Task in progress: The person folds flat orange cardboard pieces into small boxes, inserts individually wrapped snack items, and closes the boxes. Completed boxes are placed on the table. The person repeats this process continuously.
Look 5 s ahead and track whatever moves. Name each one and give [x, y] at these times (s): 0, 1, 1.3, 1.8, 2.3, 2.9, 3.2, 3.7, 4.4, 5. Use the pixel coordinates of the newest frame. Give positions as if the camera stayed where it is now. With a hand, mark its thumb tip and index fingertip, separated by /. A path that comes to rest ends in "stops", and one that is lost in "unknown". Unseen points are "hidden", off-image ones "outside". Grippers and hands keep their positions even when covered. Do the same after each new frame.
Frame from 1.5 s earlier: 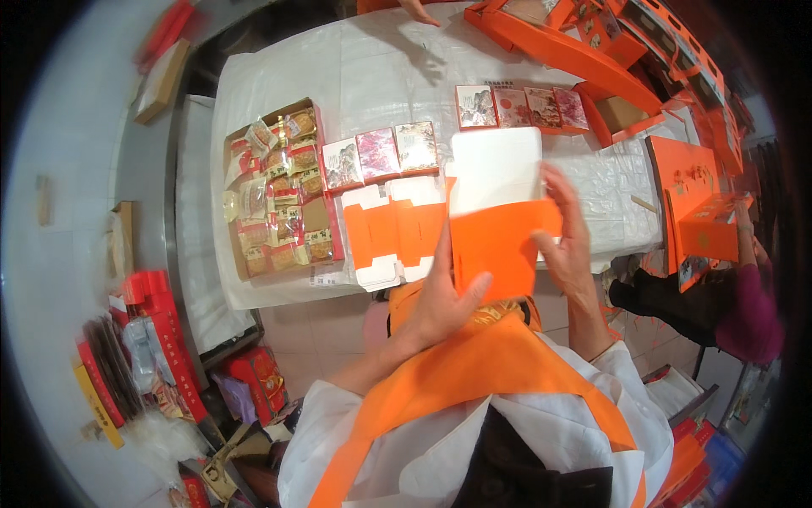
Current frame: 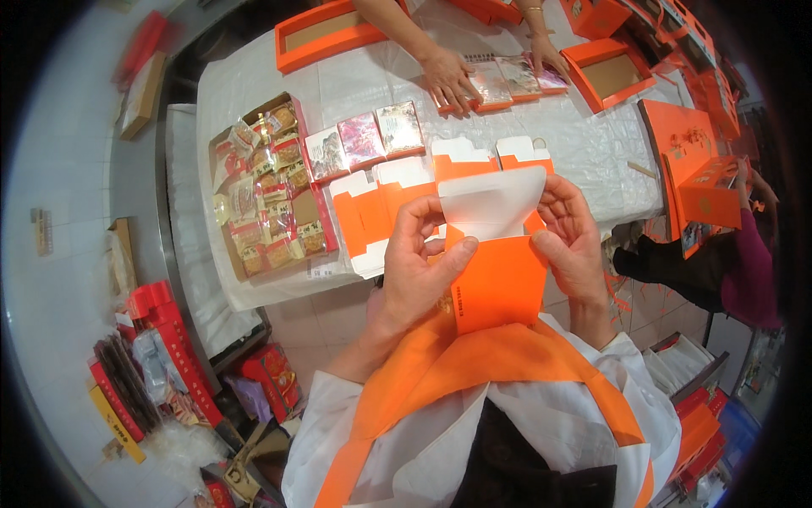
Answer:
orange cardboard box with illustrated front: [497, 273] [499, 268] [500, 265] [501, 262] [506, 279] [504, 285] [473, 292] [335, 306] [278, 304] [286, 234]
left hand: [470, 244]/[448, 204] [479, 252]/[449, 184] [482, 270]/[476, 221] [472, 218]/[469, 203] [477, 225]/[473, 203] [466, 234]/[476, 211] [425, 250]/[439, 250] [313, 298]/[302, 295] [263, 327]/[265, 328] [270, 262]/[265, 255]
right hand: [533, 236]/[539, 178] [530, 249]/[531, 185] [531, 262]/[529, 218] [531, 214]/[518, 193] [538, 206]/[511, 205] [534, 209]/[500, 217] [496, 217]/[463, 229] [286, 259]/[276, 252] [320, 233]/[321, 220] [311, 197]/[304, 184]

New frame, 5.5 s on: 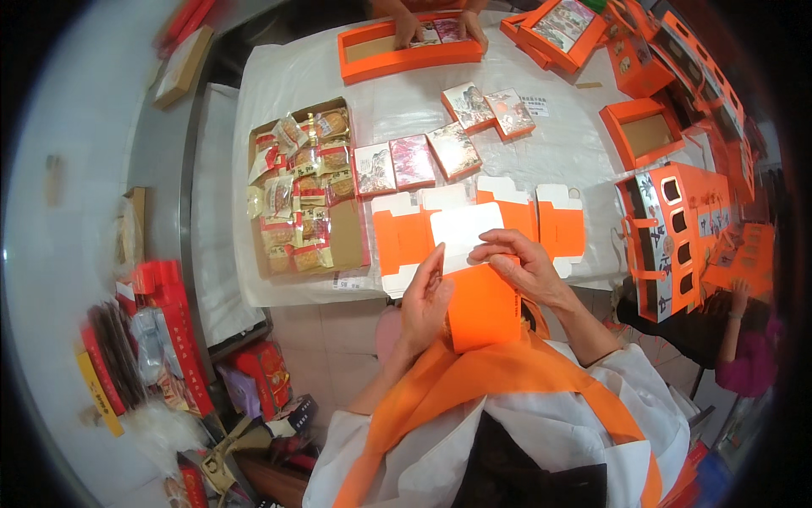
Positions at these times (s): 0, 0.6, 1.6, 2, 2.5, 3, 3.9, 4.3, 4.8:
orange cardboard box with illustrated front: [482, 302] [487, 316] [489, 301] [489, 299] [489, 302] [486, 299] [490, 302] [492, 284] [471, 211]
left hand: [448, 281]/[440, 254] [466, 295]/[460, 285] [465, 279]/[479, 271] [470, 283]/[472, 260] [464, 273]/[473, 251] [461, 269]/[461, 238] [459, 278]/[473, 266] [461, 279]/[466, 261] [471, 208]/[444, 194]
right hand: [494, 259]/[482, 240] [508, 295]/[520, 272] [503, 284]/[508, 259] [515, 274]/[511, 257] [520, 260]/[505, 255] [518, 256]/[500, 255] [521, 272]/[499, 266] [530, 242]/[518, 245] [478, 238]/[488, 207]

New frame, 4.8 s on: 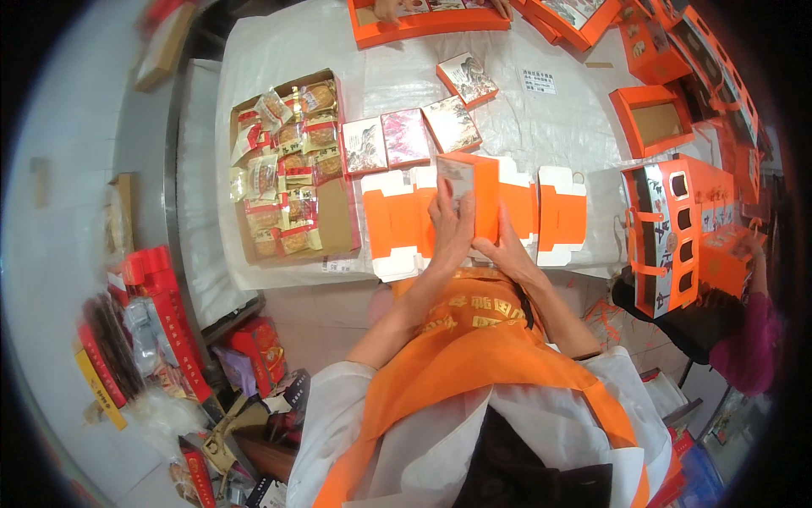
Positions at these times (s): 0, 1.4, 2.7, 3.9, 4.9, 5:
orange cardboard box with illustrated front: [469, 198] [485, 120] stops
orange cardboard box with illustrated front: [562, 216] [552, 221] [562, 211] [516, 318] [526, 318] [525, 317]
left hand: [470, 197]/[440, 177] [511, 246]/[503, 238] [523, 210]/[524, 212] [492, 282]/[491, 253] [512, 275]/[519, 262] [509, 272]/[517, 260]
right hand: [476, 230]/[488, 194] [557, 225]/[579, 212] [580, 239]/[565, 222] [555, 275]/[554, 249] [568, 273]/[557, 265] [566, 270]/[552, 265]

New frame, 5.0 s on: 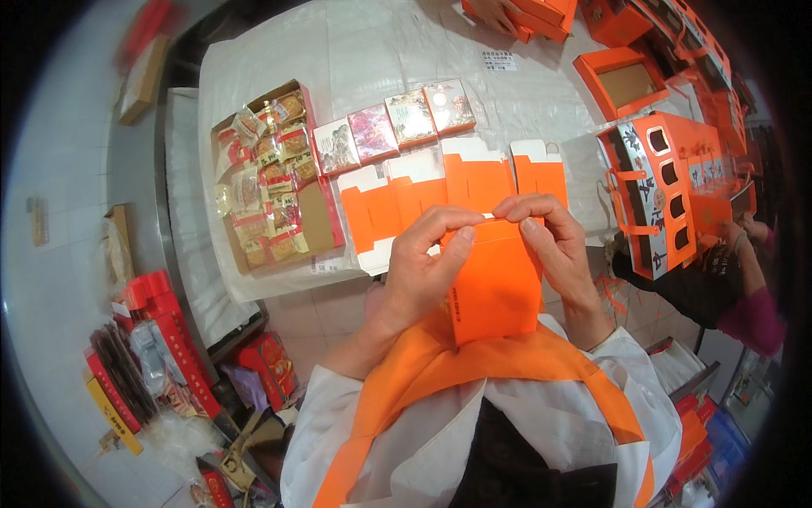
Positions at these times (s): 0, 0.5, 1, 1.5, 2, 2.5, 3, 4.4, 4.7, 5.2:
orange cardboard box with illustrated front: [495, 279] [467, 287] [299, 287] [284, 303] [300, 229] [414, 214] [450, 283] [450, 275] [449, 268] [463, 208]
wrapped mooncake in red and gold packet: [302, 170] [302, 170] [302, 170] [281, 173] [296, 161] [358, 197] [441, 248] hidden hidden hidden
left hand: [465, 233]/[474, 220] [446, 249]/[445, 225] [272, 305]/[272, 301] [266, 326]/[270, 321] [275, 259]/[266, 251] [379, 240]/[363, 222] [418, 257]/[417, 250] [418, 245]/[428, 234] [400, 242]/[418, 223] [440, 206]/[426, 189]
right hand: [526, 223]/[509, 219] [494, 225]/[474, 236] [306, 188]/[297, 176] [297, 175]/[293, 164] [297, 151]/[305, 148] [426, 163]/[415, 156] [472, 236]/[464, 241] [481, 225]/[470, 230] [486, 214]/[473, 216] [474, 181]/[458, 183]

